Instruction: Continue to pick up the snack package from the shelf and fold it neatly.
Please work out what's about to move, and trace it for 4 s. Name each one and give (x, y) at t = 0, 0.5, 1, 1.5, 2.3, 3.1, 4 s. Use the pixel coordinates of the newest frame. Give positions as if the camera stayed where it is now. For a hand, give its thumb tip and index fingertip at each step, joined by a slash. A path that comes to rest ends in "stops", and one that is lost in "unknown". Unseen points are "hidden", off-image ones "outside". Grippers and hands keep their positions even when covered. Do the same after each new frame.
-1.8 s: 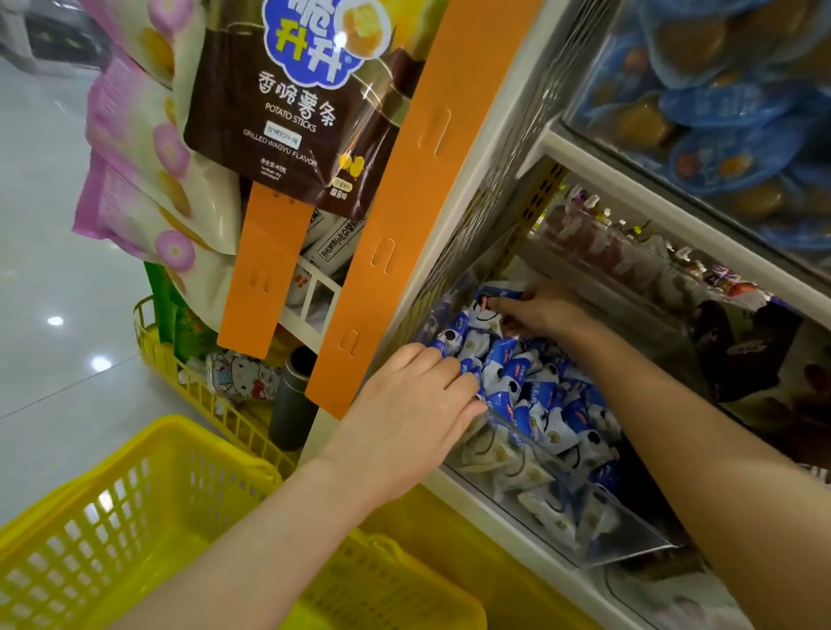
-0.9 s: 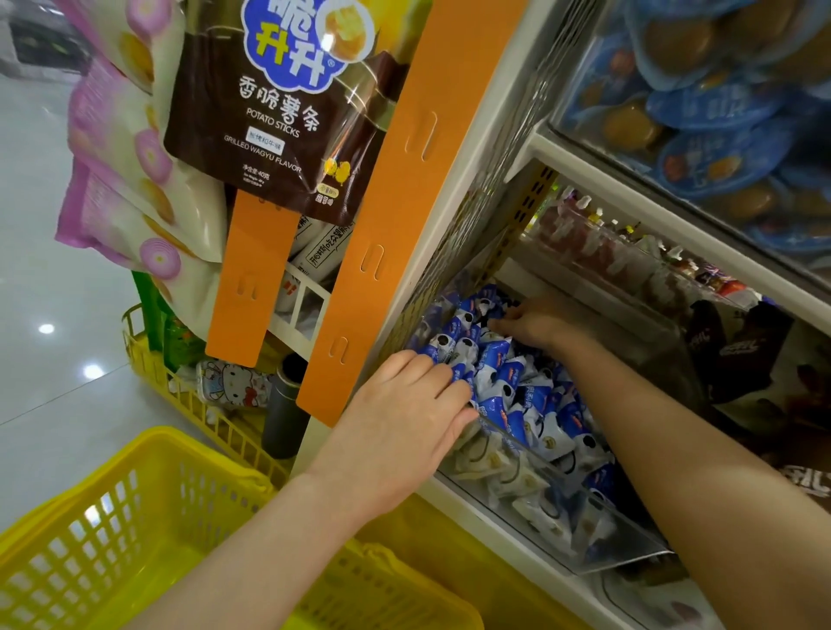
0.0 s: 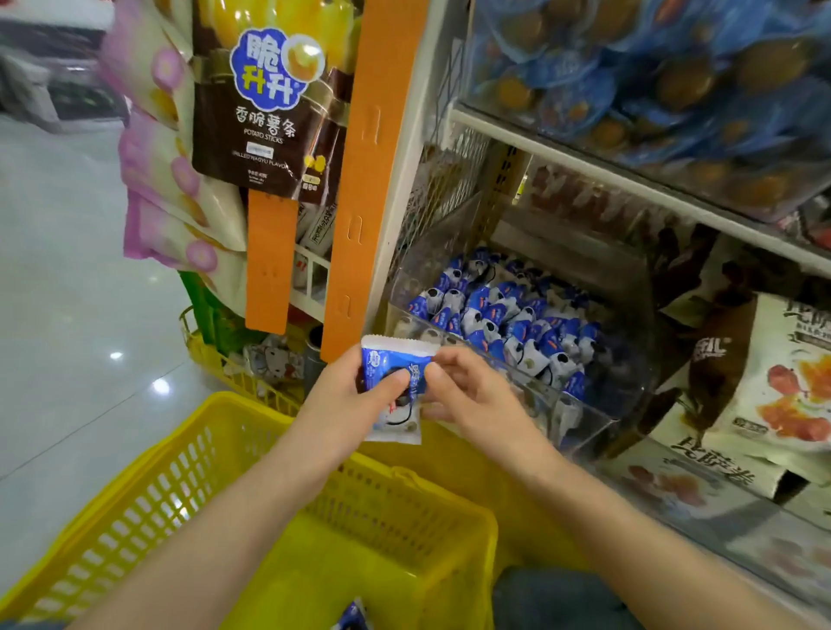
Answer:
blue and white cookie packet: (395, 387) (399, 434) (407, 380) (388, 407) (399, 435) (389, 376) (392, 411)
left hand: (407, 367)/(413, 346) (396, 372)/(399, 391) (409, 389)/(397, 373) (374, 362)/(388, 378) (396, 375)/(396, 399) (370, 373)/(388, 363) (382, 379)/(395, 374)
right hand: (418, 370)/(413, 361) (405, 378)/(399, 391) (439, 348)/(438, 356) (384, 429)/(397, 365) (400, 392)/(404, 392) (411, 375)/(419, 351) (390, 389)/(399, 367)

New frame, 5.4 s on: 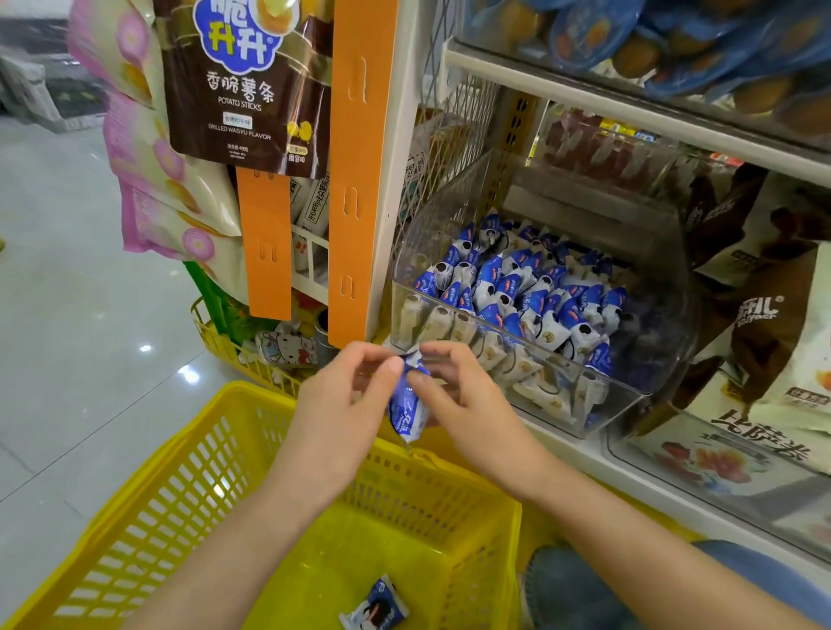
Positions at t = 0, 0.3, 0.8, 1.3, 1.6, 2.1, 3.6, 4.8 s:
blue and white cookie packet: (408, 396) (408, 376) (406, 365) (424, 371) (410, 346) (374, 294) (395, 319) (517, 224)
blue and white cookie packet: hidden hidden hidden hidden hidden hidden (416, 367) (374, 320)
left hand: (399, 358)/(408, 357) (384, 366)/(409, 361) (412, 361)/(423, 348) (433, 379)/(435, 347) (421, 352)/(414, 320) (386, 292)/(376, 276) (443, 367)/(431, 327) (386, 303)/(381, 275)
right hand: (405, 369)/(411, 345) (411, 362)/(416, 328) (412, 363)/(408, 349) (425, 347)/(426, 348) (442, 319)/(427, 314) (507, 240)/(510, 244) (456, 304)/(440, 291) (518, 208)/(540, 205)

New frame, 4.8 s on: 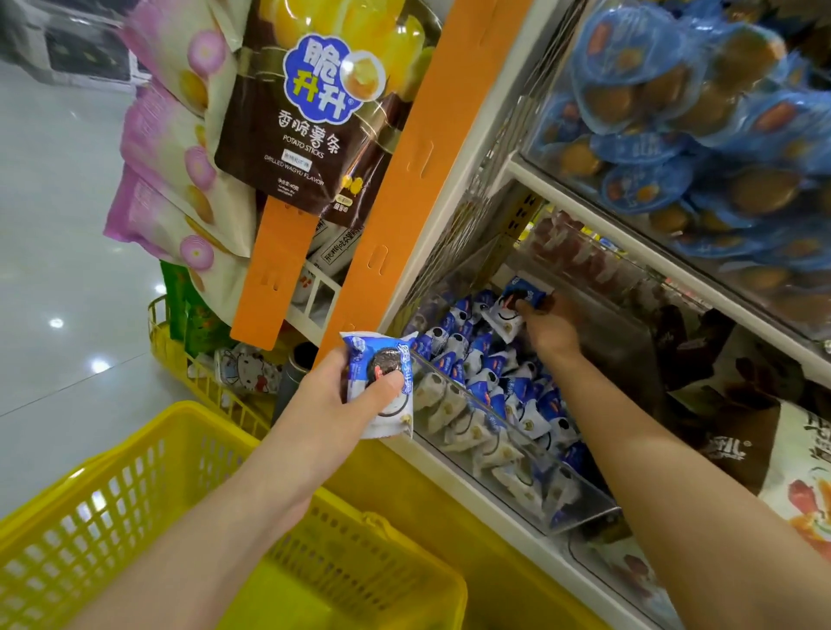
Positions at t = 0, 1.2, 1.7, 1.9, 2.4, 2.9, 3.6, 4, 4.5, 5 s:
blue and white cookie packet: (513, 308) (482, 308) hidden hidden hidden hidden hidden hidden hidden hidden
blue and white cookie packet: (382, 383) (403, 403) (404, 457) (406, 469) (405, 482) (395, 494) (409, 427) (394, 455) (404, 475) (432, 426)
left hand: (398, 370)/(397, 339) (420, 393)/(412, 370) (418, 422)/(427, 401) (417, 440)/(432, 431) (412, 434)/(428, 450) (406, 430)/(407, 458) (398, 419)/(396, 403) (378, 403)/(395, 413) (415, 425)/(421, 434) (363, 415)/(370, 425)
right hand: (518, 295)/(535, 296) (476, 300)/(489, 303) (427, 410)/(416, 401) (423, 437)/(420, 431) (421, 443)/(424, 439) (410, 455)/(414, 457) (401, 472)/(413, 424) (396, 462)/(408, 414) (417, 436)/(421, 434) (449, 415)/(448, 411)

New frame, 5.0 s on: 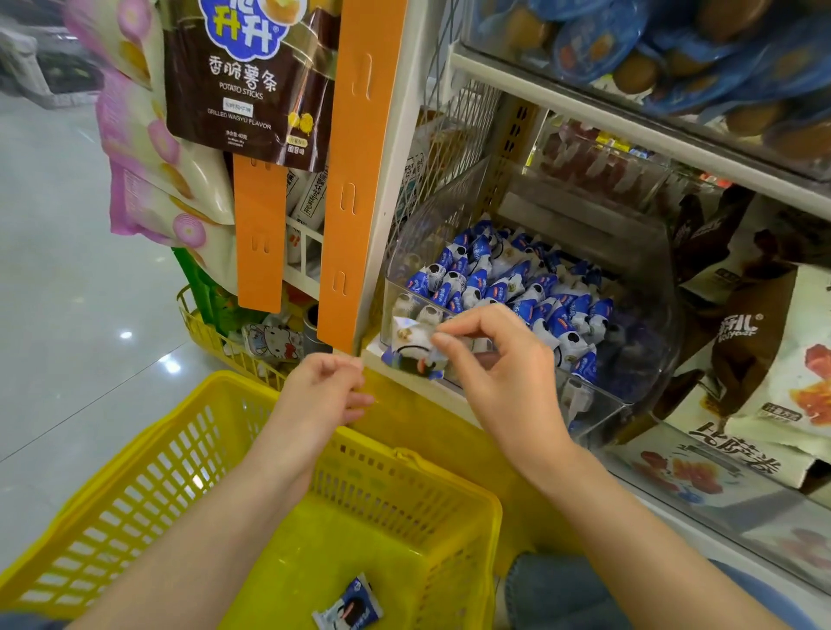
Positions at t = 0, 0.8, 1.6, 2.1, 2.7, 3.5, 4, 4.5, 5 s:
blue and white cookie packet: (419, 349) (400, 353) (398, 373) (403, 376) (400, 380) (401, 371) (399, 349) (430, 358) (405, 306)
left hand: (359, 352)/(369, 361) (406, 355)/(399, 323) (402, 367)/(404, 342) (411, 377)/(417, 348) (385, 357)/(394, 355) (382, 366)/(386, 360) (400, 345)/(414, 343) (432, 351)/(431, 339) (413, 302)/(398, 291)
right hand: (434, 337)/(433, 333) (389, 384)/(414, 310) (423, 349)/(401, 358) (419, 360)/(408, 367) (397, 364)/(398, 335) (381, 373)/(392, 326) (408, 342)/(406, 341) (449, 320)/(447, 330) (514, 252)/(522, 285)

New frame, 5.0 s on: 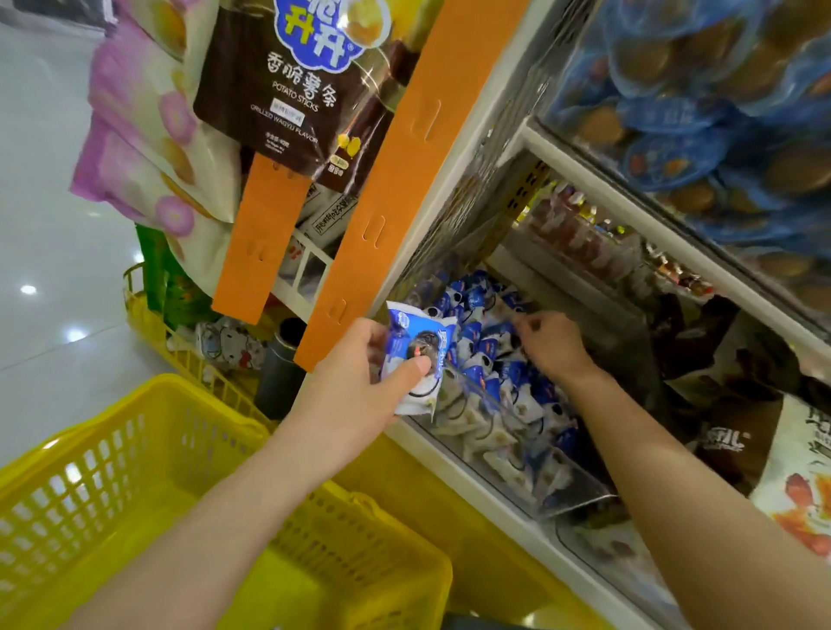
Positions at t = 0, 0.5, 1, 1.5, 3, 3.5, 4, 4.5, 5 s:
blue and white cookie packet: (415, 357) (420, 350) (413, 360) (401, 372) (524, 299) (506, 332) hidden hidden hidden
blue and white cookie packet: hidden hidden (499, 328) (523, 295) (384, 378) (394, 377) (395, 376) (401, 416) (386, 455)
left hand: (426, 355)/(411, 340) (431, 352)/(411, 330) (424, 366)/(408, 348) (410, 363)/(400, 353) (414, 372)/(398, 346) (418, 365)/(400, 333) (417, 362)/(402, 328) (418, 420)/(421, 374) (402, 391)/(410, 422)
right hand: (512, 312)/(514, 346) (501, 324)/(502, 326) (493, 329)/(503, 347) (532, 286)/(533, 283) (523, 291)/(528, 314) (493, 320)/(519, 334) (487, 289)/(501, 321) (411, 387)/(415, 367) (401, 410)/(403, 420)

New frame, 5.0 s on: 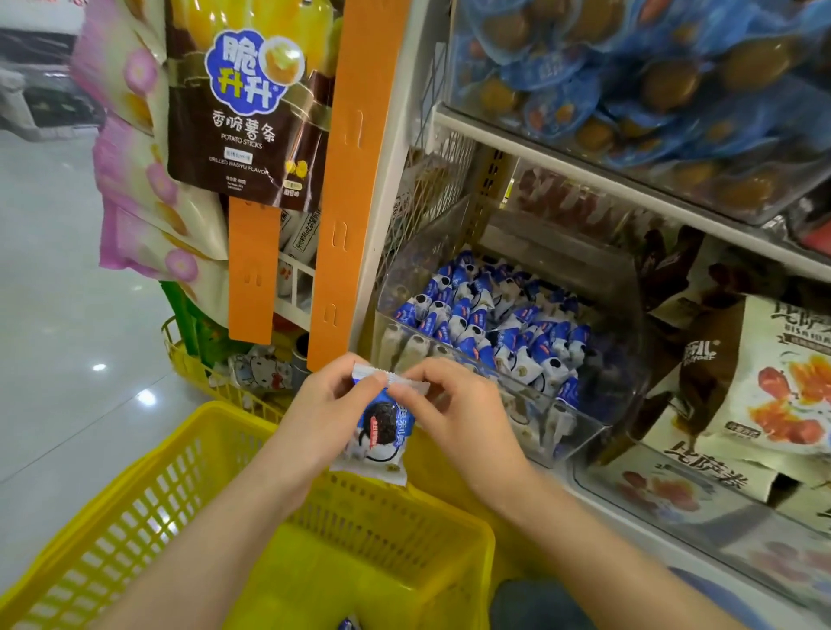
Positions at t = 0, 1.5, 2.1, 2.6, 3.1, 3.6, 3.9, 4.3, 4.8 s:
blue and white cookie packet: (380, 425) (396, 414) (379, 375) (398, 385) (399, 405) (392, 406) (402, 398) (406, 391) (384, 385)
left hand: (386, 368)/(393, 392) (379, 372)/(384, 381) (368, 365)/(386, 364) (383, 372)/(372, 349) (395, 387)/(398, 383) (378, 377)/(381, 387) (385, 376)/(393, 374) (384, 392)/(399, 371) (373, 358)/(383, 352)
right hand: (387, 384)/(392, 392) (398, 381)/(404, 387) (378, 395)/(376, 385) (422, 358)/(424, 374) (400, 374)/(409, 390) (384, 387)/(379, 374) (400, 375)/(387, 367) (402, 373)/(391, 354) (371, 415)/(390, 356)

